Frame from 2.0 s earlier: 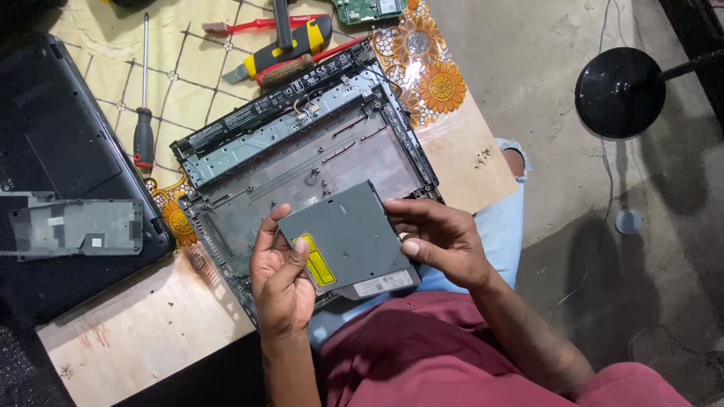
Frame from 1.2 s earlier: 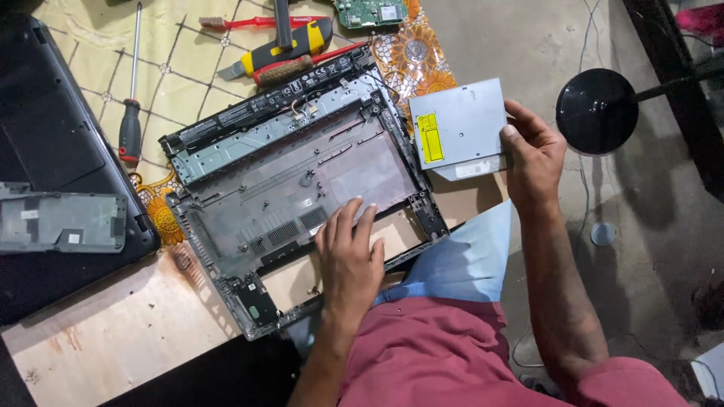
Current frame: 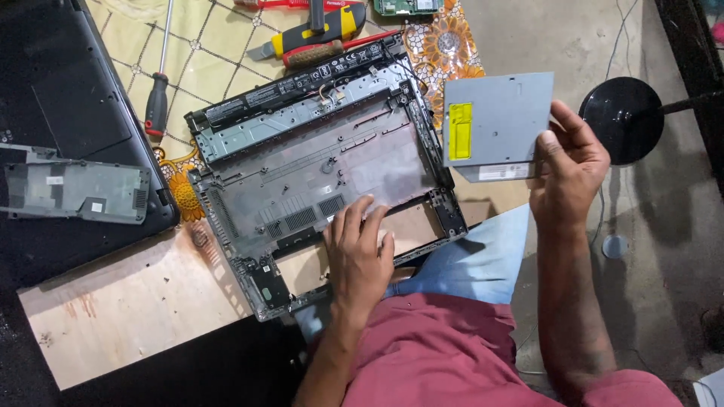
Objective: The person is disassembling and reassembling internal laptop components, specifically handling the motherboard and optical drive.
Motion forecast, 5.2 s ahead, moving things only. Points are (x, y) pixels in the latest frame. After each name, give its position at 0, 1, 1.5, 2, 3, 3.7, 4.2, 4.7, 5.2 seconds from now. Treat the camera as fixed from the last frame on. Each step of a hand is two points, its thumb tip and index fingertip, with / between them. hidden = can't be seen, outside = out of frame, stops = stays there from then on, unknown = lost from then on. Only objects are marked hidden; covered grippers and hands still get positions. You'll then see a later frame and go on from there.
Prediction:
silver optical drive with yellow label: (498, 124) (458, 219) (504, 122) (478, 129) (469, 136) (469, 136) (469, 133) (466, 132) (463, 131)
left hand: (389, 234)/(385, 206) (398, 217)/(413, 196) (388, 227)/(389, 199) (385, 216)/(393, 212) stops
right hand: (544, 138)/(558, 103) (520, 224)/(505, 197) (547, 130)/(562, 103) (523, 127)/(530, 102) (507, 129)/(510, 108) (505, 124)/(509, 102) stops

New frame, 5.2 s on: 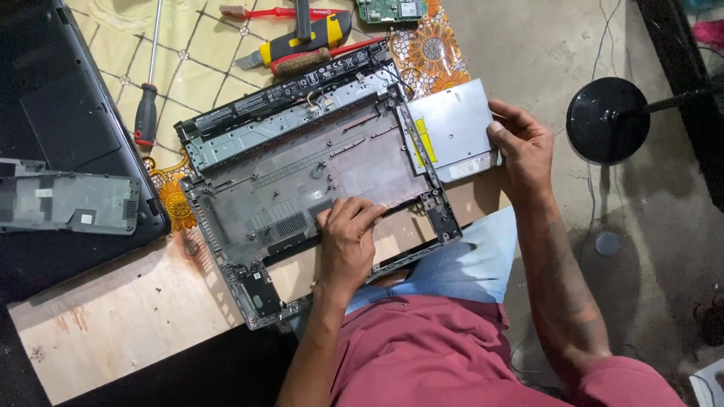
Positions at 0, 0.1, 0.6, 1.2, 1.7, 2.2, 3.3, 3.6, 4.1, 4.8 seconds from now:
silver optical drive with yellow label: (450, 131) (453, 132) (522, 107) (539, 98) (474, 120) (457, 127) (448, 136) (432, 145) (401, 155) (403, 162)
left hand: (380, 214)/(388, 213) (379, 214)/(388, 212) (373, 222)/(384, 209) (373, 223)/(385, 210) (379, 219)/(387, 218) (377, 219)/(385, 218) (377, 219)/(385, 217) (376, 219)/(386, 215) (378, 217)/(383, 216) (391, 217)/(337, 168)
right hand: (490, 124)/(496, 99) (494, 125)/(500, 97) (584, 150)/(568, 95) (567, 85)/(591, 90) (520, 86)/(507, 102) (497, 94)/(484, 107) (488, 100)/(475, 112) (474, 110)/(462, 123) (443, 129)/(431, 123) (410, 169)/(440, 131)

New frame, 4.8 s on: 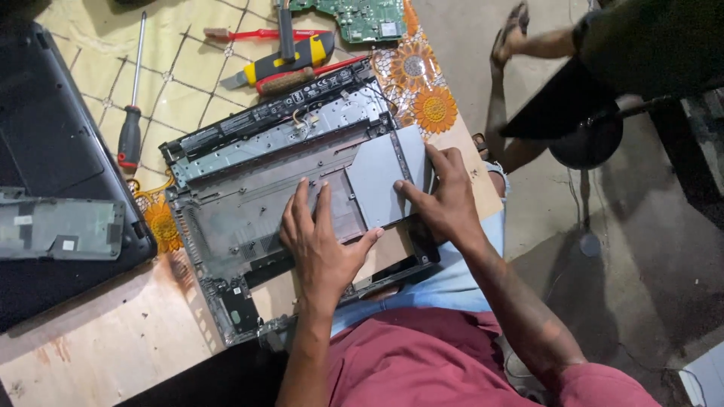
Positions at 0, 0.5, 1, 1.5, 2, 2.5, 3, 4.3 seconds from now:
silver optical drive with yellow label: (391, 177) (389, 178) (367, 187) (361, 187) (357, 189) (355, 193) (355, 193) (345, 198)
left hand: (382, 232)/(328, 185) (379, 233)/(340, 193) (369, 232)/(321, 188) (352, 234)/(303, 182) (350, 232)/(303, 182) (324, 227)/(308, 189) (314, 215)/(316, 193) (312, 208)/(309, 208)
right hand: (399, 184)/(426, 147) (403, 180)/(425, 151) (396, 185)/(405, 159) (393, 190)/(404, 157) (381, 192)/(395, 154) (377, 224)/(349, 163) (368, 232)/(340, 162) (323, 189)/(306, 173)

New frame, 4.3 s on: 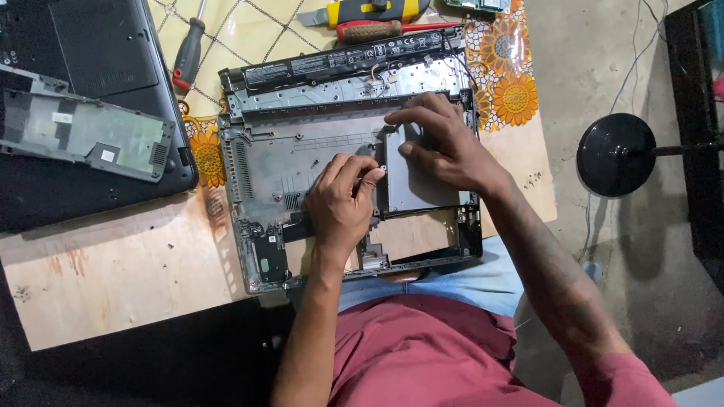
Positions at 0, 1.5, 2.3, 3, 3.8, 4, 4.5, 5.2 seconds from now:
left hand: (383, 168)/(378, 167) (372, 173)/(375, 171) (369, 185)/(374, 168) stops
right hand: (400, 151)/(383, 128) (467, 176)/(472, 154) (437, 187)/(450, 152) (429, 193)/(440, 160) (438, 211)/(387, 140) (438, 211)/(383, 141) (440, 210)/(385, 142) (434, 211)/(385, 140)

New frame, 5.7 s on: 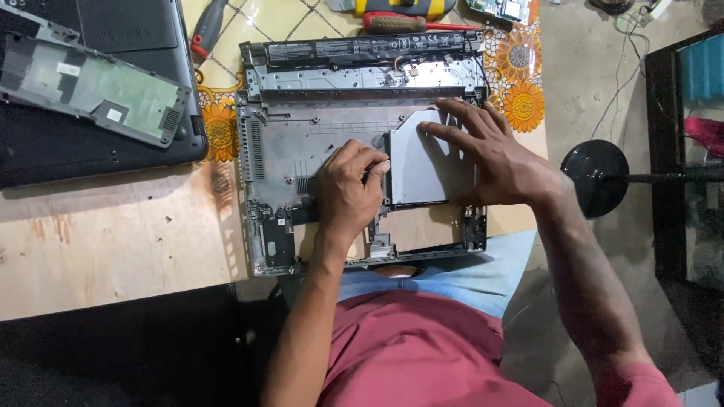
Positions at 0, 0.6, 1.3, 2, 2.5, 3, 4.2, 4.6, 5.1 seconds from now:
left hand: (384, 162)/(387, 160) (381, 167)/(385, 157) (388, 172)/(388, 163) (377, 179)/(387, 159) (377, 177)/(387, 159) (385, 165)/(386, 156) (398, 171)/(394, 153) (435, 222)/(438, 129) (439, 212)/(445, 122)
right hand: (455, 203)/(420, 127) (441, 200)/(420, 127) (435, 193)/(420, 130) (426, 193)/(421, 126) (427, 181)/(420, 125) (467, 171)/(487, 137) (456, 215)/(499, 182) (459, 214)/(495, 183) (464, 216)/(499, 185)

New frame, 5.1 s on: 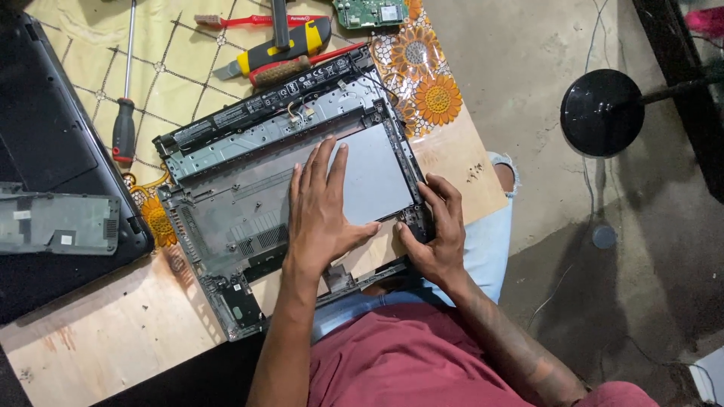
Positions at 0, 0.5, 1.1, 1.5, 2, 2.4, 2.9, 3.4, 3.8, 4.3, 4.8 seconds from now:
small cable with black connectors: hidden hidden hidden hidden hidden (290, 338) (260, 361) (147, 325) (135, 320) (135, 320) hidden
left hand: (376, 227)/(344, 148) (376, 227)/(329, 156) (188, 376)/(179, 368) (239, 357)/(252, 346) (259, 347)/(260, 335) (294, 352)/(289, 338) (260, 368)/(251, 352) (155, 339)/(138, 337) (126, 334)/(113, 328) (72, 272)/(55, 268) (123, 265)/(106, 257)
right hand: (397, 223)/(418, 183) (397, 224)/(417, 182) (403, 232)/(413, 188) (400, 230)/(401, 188) (399, 222)/(400, 185) (398, 216)/(396, 181) (397, 215)/(395, 179) (395, 216)/(394, 179) (398, 216)/(397, 179) (401, 213)/(404, 176) (399, 224)/(410, 183)

